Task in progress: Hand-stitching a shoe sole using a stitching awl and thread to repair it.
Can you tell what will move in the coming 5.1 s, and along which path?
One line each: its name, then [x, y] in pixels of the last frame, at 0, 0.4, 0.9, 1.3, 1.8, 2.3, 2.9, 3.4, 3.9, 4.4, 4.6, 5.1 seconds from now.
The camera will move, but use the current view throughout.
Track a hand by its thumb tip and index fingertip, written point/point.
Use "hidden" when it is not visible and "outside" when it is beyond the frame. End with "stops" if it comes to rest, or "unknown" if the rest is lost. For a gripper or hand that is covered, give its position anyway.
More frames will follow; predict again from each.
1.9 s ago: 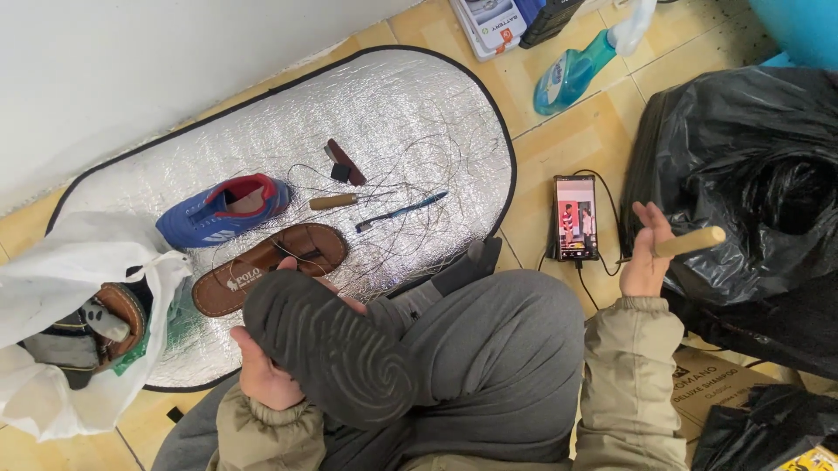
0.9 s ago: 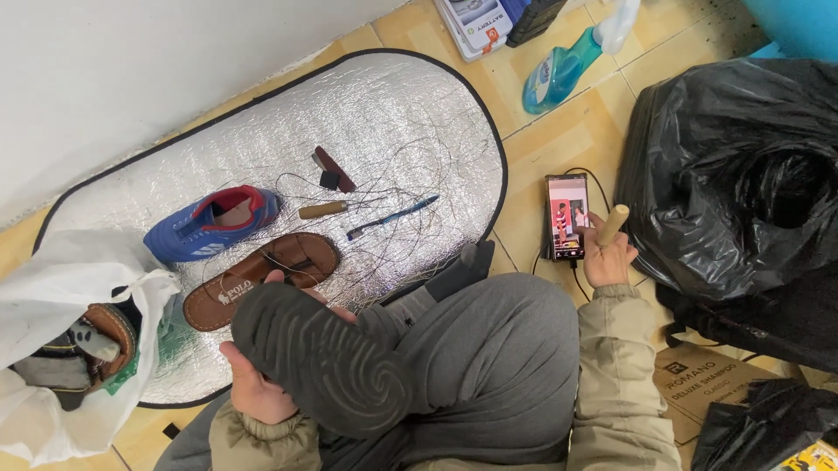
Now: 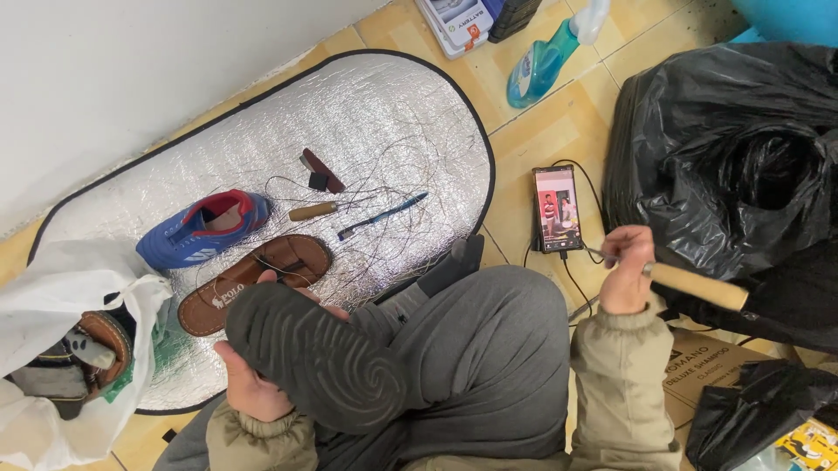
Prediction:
sandal with black swirl-tread sole: [317, 357] [314, 365] [304, 357] [300, 361] [298, 357] [307, 360] [313, 363] [308, 366] [332, 363] [317, 366] stops
long wooden-handled metal tool: [670, 277] [378, 343] [381, 341] [390, 359] [386, 369] [399, 355] [400, 341] [389, 389] [399, 358] [375, 371] [385, 371] [405, 344]
left hand: [219, 346]/[269, 270] [221, 346]/[269, 280] [211, 338]/[258, 279] [212, 344]/[258, 282] [209, 346]/[257, 280] [220, 346]/[265, 285] [224, 351]/[271, 294] [227, 353]/[275, 298] [214, 366]/[255, 297] [208, 362]/[249, 295] [216, 360]/[260, 295] [223, 351]/[280, 289]
right hand: [648, 241]/[610, 241] [290, 340]/[297, 320] [305, 340]/[310, 329] [299, 344]/[314, 347] [300, 356]/[311, 354] [306, 340]/[321, 341] [312, 324]/[325, 325] [298, 370]/[305, 372] [309, 346]/[320, 347] [293, 362]/[302, 361] [305, 368]/[312, 362] [324, 339]/[331, 332]

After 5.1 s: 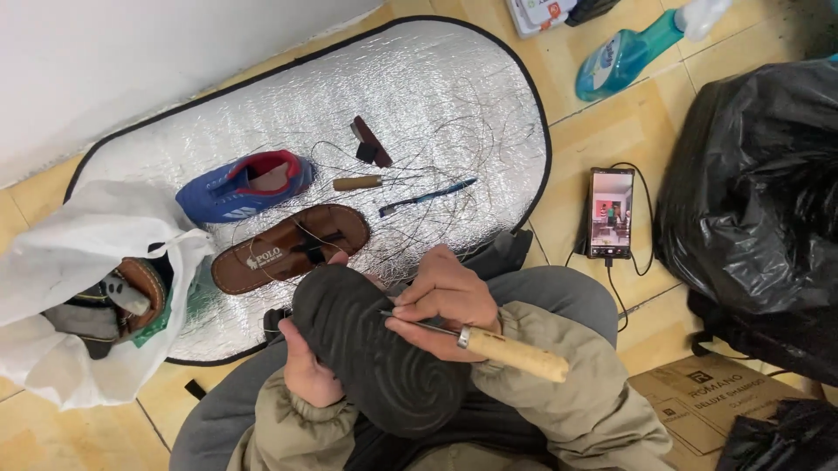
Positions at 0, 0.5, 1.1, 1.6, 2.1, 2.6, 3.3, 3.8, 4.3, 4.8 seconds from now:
long wooden-handled metal tool: [479, 341] [470, 357] [473, 356] [483, 351] [491, 333] [478, 362] [480, 354] [490, 355] [489, 331] [471, 373]
left hand: [283, 323]/[336, 263] [289, 323]/[343, 262] [289, 323]/[343, 262] [292, 324]/[348, 263] [294, 323]/[345, 264] [293, 323]/[347, 264] [297, 322]/[352, 265] [298, 320]/[353, 262] stops
right hand: [391, 324]/[403, 319] [376, 342]/[383, 339] [378, 348]/[384, 344] [388, 347]/[396, 342] [396, 323]/[401, 318] [383, 356]/[386, 348] [389, 353]/[391, 347] [395, 349]/[400, 344] [395, 323]/[400, 319] [376, 369]/[380, 359]

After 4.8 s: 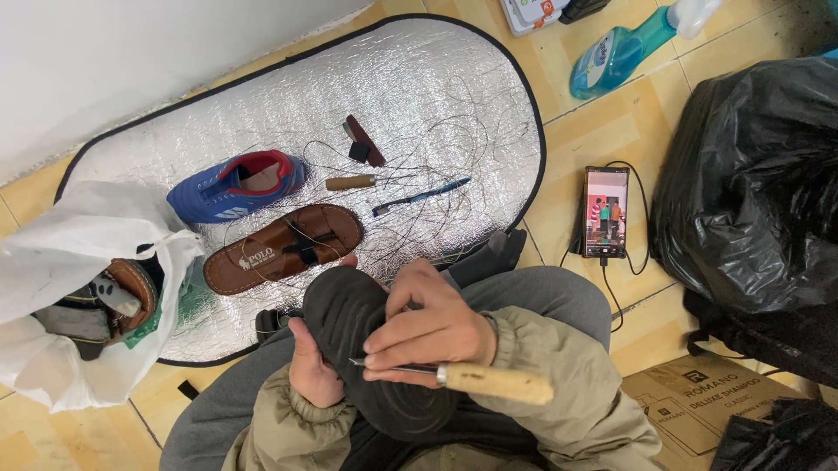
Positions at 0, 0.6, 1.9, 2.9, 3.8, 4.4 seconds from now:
long wooden-handled metal tool: [458, 377] [478, 345] [485, 326] [474, 332] [454, 377] [478, 351]
right hand: [361, 372]/[366, 362] [381, 334]/[390, 329] [392, 309]/[399, 302] [383, 302]/[390, 299] [364, 357]/[366, 353] [381, 326]/[392, 323]

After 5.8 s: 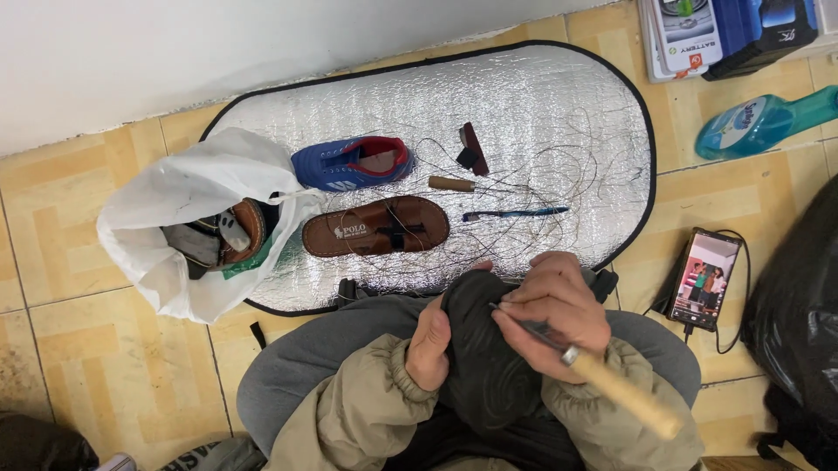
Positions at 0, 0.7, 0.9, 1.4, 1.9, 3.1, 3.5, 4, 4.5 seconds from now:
long wooden-handled metal tool: [588, 368] [554, 397] [571, 371] [595, 363] [827, 367] [765, 369] [745, 355] [749, 330] [827, 372]
left hand: [443, 315]/[483, 267] [433, 307]/[474, 268] [423, 307]/[458, 285] [434, 316]/[469, 286] [441, 314]/[473, 260] [452, 319]/[477, 262] [452, 323]/[479, 264] [449, 313]/[483, 273] [449, 315]/[478, 267]
right hand: [494, 314]/[507, 312] [470, 340]/[481, 336] [494, 307]/[505, 307] [507, 304]/[526, 310] [795, 291]/[793, 290] [792, 332]/[756, 324] [770, 323]/[734, 320] [779, 302]/[746, 300] outside/[792, 318]

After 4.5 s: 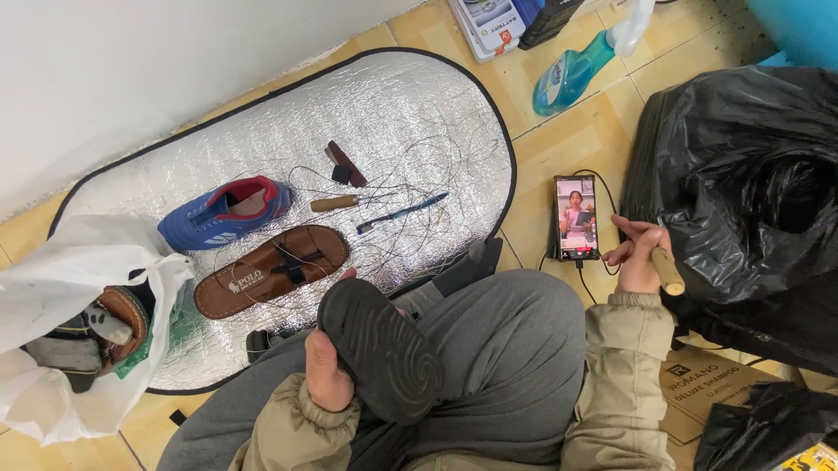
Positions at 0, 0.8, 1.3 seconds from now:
long wooden-handled metal tool: [663, 264] [615, 252] [603, 252]
right hand: [658, 227]/[630, 230] [619, 229]/[603, 238] [610, 223]/[594, 230]

